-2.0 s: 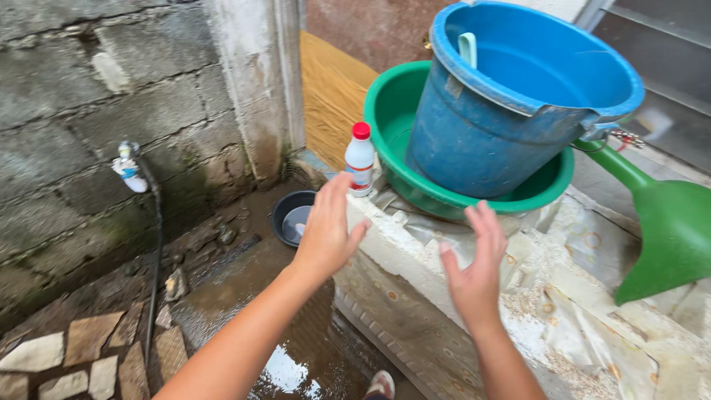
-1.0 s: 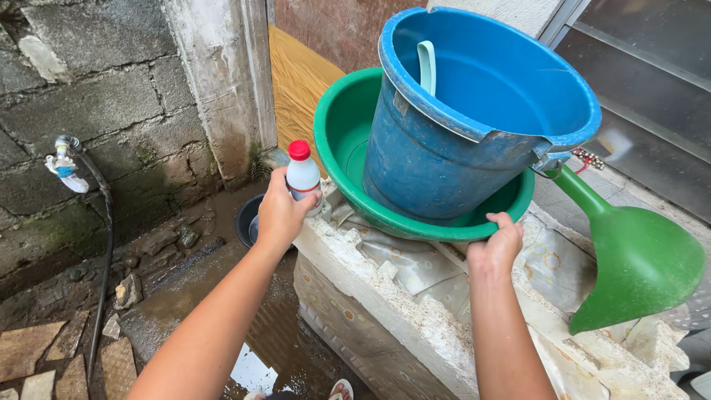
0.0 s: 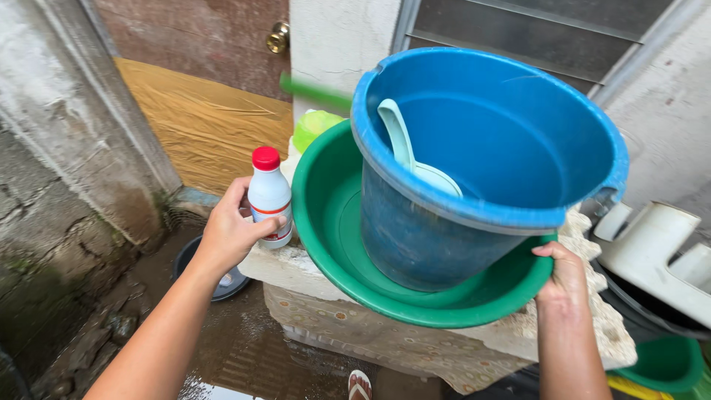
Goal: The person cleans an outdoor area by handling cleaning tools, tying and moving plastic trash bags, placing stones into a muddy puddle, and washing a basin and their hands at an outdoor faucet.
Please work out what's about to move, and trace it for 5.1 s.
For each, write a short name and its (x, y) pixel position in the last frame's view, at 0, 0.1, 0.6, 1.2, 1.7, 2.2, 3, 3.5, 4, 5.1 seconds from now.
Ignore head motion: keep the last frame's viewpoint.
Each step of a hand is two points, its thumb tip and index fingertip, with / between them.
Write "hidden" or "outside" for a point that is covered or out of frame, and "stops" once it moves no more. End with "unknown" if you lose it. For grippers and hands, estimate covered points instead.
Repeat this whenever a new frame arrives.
white bottle with red cap: (269, 199) (275, 199) (286, 194) (317, 171) (383, 161) (423, 196) (399, 216) stops
green plastic basin: (411, 233) (416, 237) (427, 249) (485, 300) (531, 327) (542, 334) (542, 334) (540, 330) (542, 325) (552, 335)
blue plastic bucket: (475, 164) (483, 170) (509, 186) (594, 247) (661, 298) (685, 314) (682, 315) (692, 316) (685, 306) (678, 304)
pale mint water dipper: (413, 161) (418, 163) (437, 181) (503, 226) (580, 255) (604, 267) (603, 272) (592, 274) (587, 263) (592, 275)
lime green plastic bag: (315, 128) (315, 128) (315, 128) (315, 128) (315, 128) (315, 128) (315, 128) (378, 126) (392, 126) (474, 310)
left hand: (282, 220)/(266, 186) (288, 219)/(273, 184) (299, 212)/(285, 184) (328, 190)/(310, 164) (390, 182)/(376, 157) (426, 213)/(416, 189) (368, 201)/(366, 167) (352, 138)/(352, 138) (370, 40)/(367, 44) (378, 82)/(377, 79)
right hand: (538, 249)/(535, 232) (549, 254)/(548, 241) (561, 280)/(566, 261) (674, 361)/(657, 349) outside outside outside outside outside outside

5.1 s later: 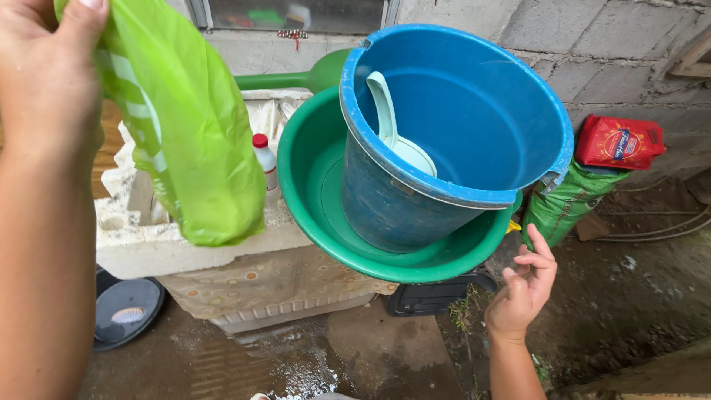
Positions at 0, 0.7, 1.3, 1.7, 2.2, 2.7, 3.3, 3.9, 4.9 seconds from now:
green plastic basin: (389, 194) (397, 188) (360, 185) (345, 181) (333, 184) (333, 176) (343, 172) (346, 170) (356, 143)
blue plastic bucket: (447, 136) (452, 128) (430, 129) (415, 135) (399, 132) (395, 123) (411, 122) (409, 112) (392, 88)
pale mint water dipper: (397, 139) (397, 130) (380, 137) (416, 161) (411, 180) (407, 172) (406, 161) (406, 151) (448, 100)
green long-handled scoop: (289, 80) (289, 80) (289, 80) (289, 80) (289, 80) (289, 80) (261, 86) (246, 67) (236, 77)
lime green plastic bag: (189, 122) (204, 192) (186, 185) (160, 200) (226, 277) (241, 242) (265, 240) (259, 237) (272, 217)
left hand: outside (165, 127)/(167, 128) (187, 146)/(187, 145) (174, 179)/(176, 178) (277, 237)/(263, 237) (258, 115)/(252, 100) (283, 101)/(280, 71) (280, 56)/(269, 50) (268, 77)/(255, 59)
right hand: (509, 271)/(523, 259) (409, 269)/(400, 258) (359, 277)/(361, 253) (331, 282)/(346, 260) (268, 272)/(291, 248) (285, 254)/(292, 249) (295, 271)/(300, 263) (295, 259)/(302, 258) (313, 232)/(318, 228)

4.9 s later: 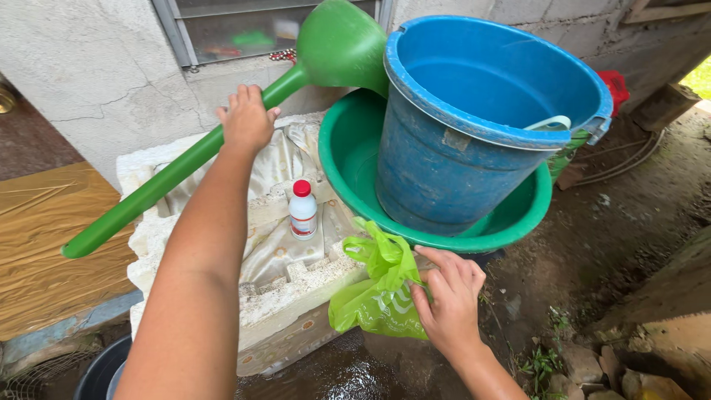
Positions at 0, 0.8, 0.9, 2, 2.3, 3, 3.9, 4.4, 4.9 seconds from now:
blue plastic bucket: (483, 120) (478, 143) (478, 143) (478, 143) (478, 143) (478, 143) hidden hidden hidden
lime green plastic bag: (381, 287) (404, 296) (408, 298) (550, 391) outside outside outside outside outside
left hand: (277, 111)/(257, 94) (255, 124)/(249, 94) (280, 133)/(276, 109) (618, 359)/(610, 359) (692, 396)/(705, 395) outside/(682, 392) outside outside outside
right hand: (412, 285)/(421, 281) (438, 290)/(441, 284) (442, 289)/(446, 285) outside/(569, 372) (584, 380)/(614, 367) outside outside outside outside

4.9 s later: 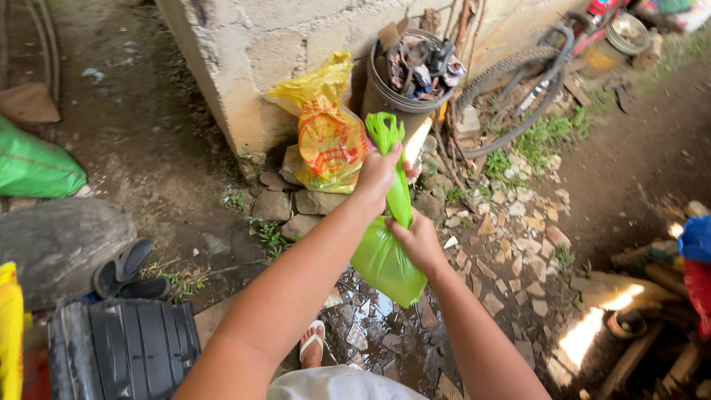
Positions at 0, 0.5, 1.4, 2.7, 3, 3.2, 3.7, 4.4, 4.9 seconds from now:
lime green plastic bag: (391, 239) (408, 240) (478, 254) (612, 199) (627, 179) (643, 162) (675, 140) outside outside
left hand: (398, 145)/(404, 151) (439, 191)/(433, 176) (491, 202)/(488, 203) (612, 123)/(610, 138) (613, 118)/(615, 123) (633, 105)/(633, 109) (643, 99)/(671, 85) (701, 101)/(693, 110) (709, 102)/outside
right hand: (389, 224)/(390, 214) (403, 222)/(403, 221) (471, 254)/(480, 248) (620, 179)/(615, 176) (638, 150)/(634, 165) (649, 144)/(642, 157) (666, 127)/(671, 141) (702, 119)/(701, 130) outside

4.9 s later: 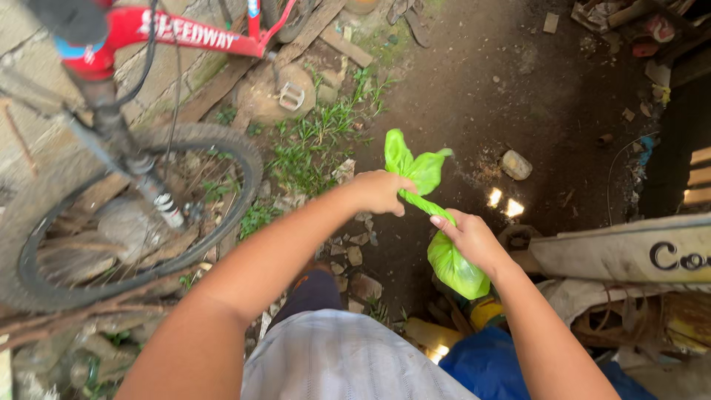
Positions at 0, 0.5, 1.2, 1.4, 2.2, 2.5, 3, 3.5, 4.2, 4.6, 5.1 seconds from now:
lime green plastic bag: (450, 247) (460, 127) (499, 22) outside outside outside outside outside outside outside outside
left hand: (404, 213)/(418, 201) (416, 92)/(417, 84) (457, 10)/(458, 14) outside outside outside outside outside outside outside outside
right hand: (433, 219)/(440, 223) (444, 105)/(447, 119) (492, 34)/(496, 33) (519, 7)/(520, 2) outside outside outside outside outside outside outside

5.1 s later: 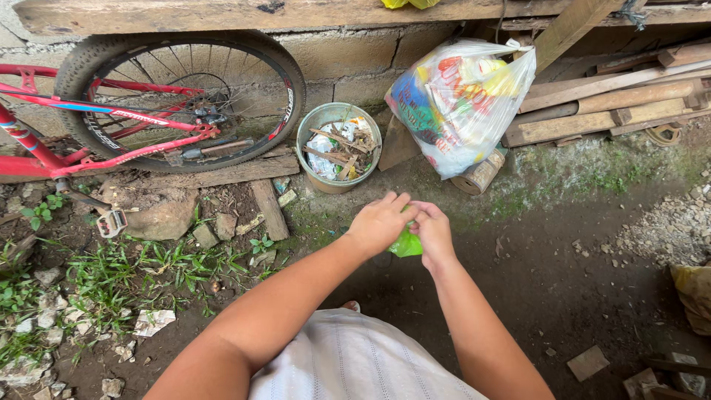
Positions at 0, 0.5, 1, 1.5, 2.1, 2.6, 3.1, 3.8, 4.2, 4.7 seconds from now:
lime green plastic bag: (407, 239) (408, 227) (379, 209) (339, 175) (347, 146) (346, 142) (358, 107) (358, 107) (358, 107) hidden
yellow trash bag with green contents: (410, 3) (410, 3) (410, 3) (410, 3) (410, 3) (410, 3) (410, 3) outside outside (332, 134)
left hand: (401, 229)/(411, 209) (407, 203)/(403, 193) (379, 203)/(370, 200) (348, 198)/(342, 204) (348, 128)/(344, 131) (337, 144)/(329, 142) outside outside outside (355, 61)/(344, 59)
right hand: (414, 211)/(411, 205) (423, 216)/(417, 197) (379, 212)/(379, 190) (345, 174)/(344, 170) (387, 158)/(389, 129) (396, 145)/(398, 122) (419, 47)/(427, 17) outside outside (415, 90)/(417, 69)

